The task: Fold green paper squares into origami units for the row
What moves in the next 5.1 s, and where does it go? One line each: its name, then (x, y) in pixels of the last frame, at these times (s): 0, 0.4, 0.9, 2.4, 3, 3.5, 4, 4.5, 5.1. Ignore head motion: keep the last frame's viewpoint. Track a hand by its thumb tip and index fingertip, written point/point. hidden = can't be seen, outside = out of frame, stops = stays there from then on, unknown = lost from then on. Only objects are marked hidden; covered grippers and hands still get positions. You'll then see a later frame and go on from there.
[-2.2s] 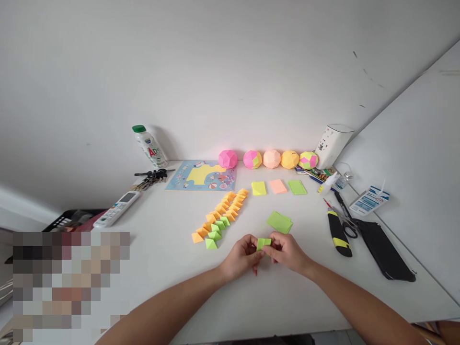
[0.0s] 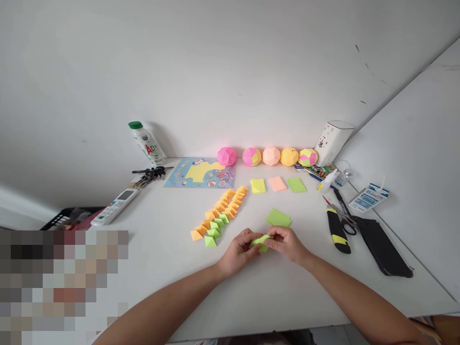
left hand: (261, 245)/(266, 237) (262, 248)/(269, 242) (262, 249)/(269, 244) (262, 250)/(270, 247) (261, 247)/(265, 251) (262, 246)/(263, 238) (261, 242)/(261, 238) (261, 242)/(259, 242) (259, 239)/(254, 243)
right hand: (264, 241)/(267, 242) (264, 242)/(269, 238) (264, 243)/(267, 239) (265, 241)/(267, 243) (271, 228)/(265, 239) (267, 236)/(266, 239) (264, 243)/(260, 238) stops

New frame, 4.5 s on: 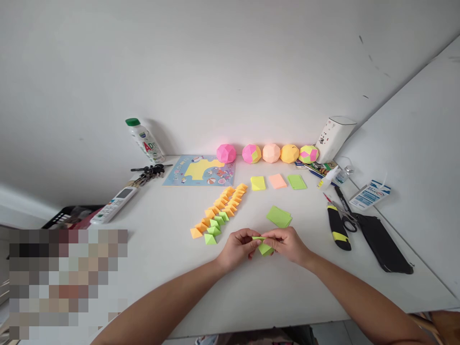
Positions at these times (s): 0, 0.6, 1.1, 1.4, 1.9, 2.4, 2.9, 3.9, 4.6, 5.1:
left hand: (261, 240)/(260, 240) (259, 237)/(254, 241) (253, 230)/(252, 234) (262, 240)/(259, 244) (257, 235)/(254, 240) (257, 237)/(254, 244) (262, 241)/(257, 248) (250, 228)/(248, 235) (257, 237)/(255, 227) (262, 245)/(265, 231)
right hand: (264, 241)/(258, 239) (264, 240)/(259, 239) (265, 239)/(260, 237) (263, 244)/(257, 239) (265, 236)/(266, 240) (266, 239)/(267, 246) (266, 243)/(267, 247) (269, 233)/(271, 238) (264, 240)/(261, 231) (263, 241)/(260, 232)

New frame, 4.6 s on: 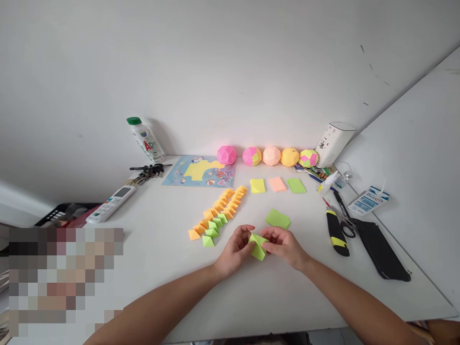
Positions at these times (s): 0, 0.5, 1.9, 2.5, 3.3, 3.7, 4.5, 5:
left hand: (255, 240)/(254, 231) (260, 249)/(264, 235) (256, 244)/(257, 230) (259, 246)/(263, 238) (261, 248)/(265, 249) (261, 248)/(264, 252) (259, 247)/(260, 253) (259, 243)/(257, 249)
right hand: (263, 243)/(260, 235) (262, 245)/(258, 236) (265, 239)/(265, 238) (265, 241)/(268, 243) (265, 242)/(266, 241) (265, 243)/(266, 243) (267, 240)/(263, 237) (263, 243)/(261, 245)

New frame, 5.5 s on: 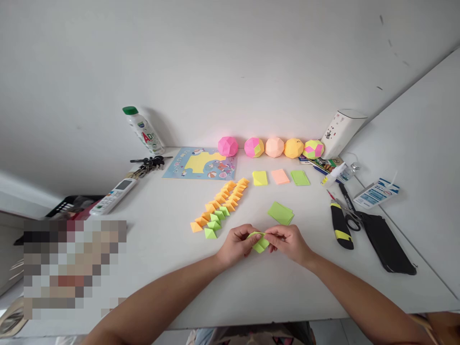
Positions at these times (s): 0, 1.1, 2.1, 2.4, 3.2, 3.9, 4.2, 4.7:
right hand: (265, 236)/(264, 239) (266, 236)/(266, 243) (265, 238)/(266, 246) (265, 239)/(266, 247) (276, 228)/(276, 233) (272, 235)/(274, 244) (269, 239)/(269, 244) (274, 225)/(273, 230)

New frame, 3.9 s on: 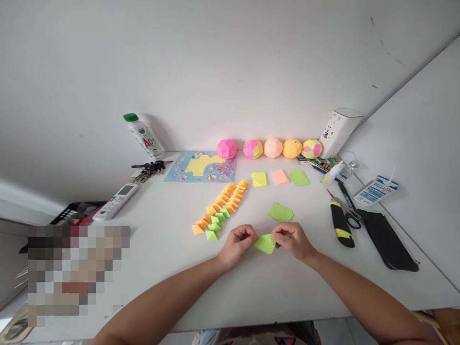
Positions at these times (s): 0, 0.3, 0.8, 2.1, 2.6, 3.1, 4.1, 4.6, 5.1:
green paper square being folded into an origami unit: (264, 243) (265, 244) (264, 239) (262, 240) (262, 236) (261, 236) (264, 239) (265, 233) (264, 245)
left hand: (259, 236)/(254, 241) (263, 238)/(258, 242) (258, 234)/(254, 238) (263, 242)/(265, 234) (261, 239)/(264, 229) (261, 239)/(263, 230) (258, 238)/(263, 238) (250, 227)/(251, 227) (258, 233)/(259, 226)
right hand: (272, 236)/(275, 244) (269, 239)/(270, 244) (274, 225)/(273, 230) (267, 238)/(272, 238) (268, 234)/(268, 229) (267, 236)/(265, 233) (267, 234)/(265, 238) (270, 229)/(269, 231) (267, 237)/(262, 230)

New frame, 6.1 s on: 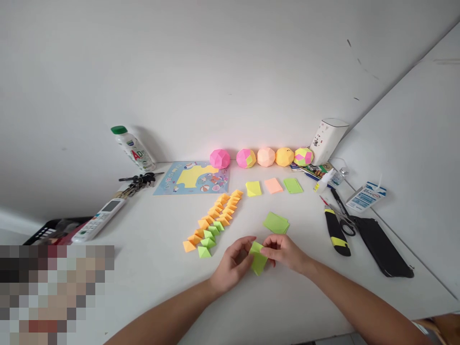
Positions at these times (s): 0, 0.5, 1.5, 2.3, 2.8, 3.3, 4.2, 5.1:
left hand: (254, 254)/(256, 240) (253, 254)/(258, 239) (253, 252)/(255, 239) (254, 257)/(259, 242) (256, 256)/(260, 241) (254, 255)/(258, 240) (259, 260)/(267, 265) (259, 262)/(263, 274)

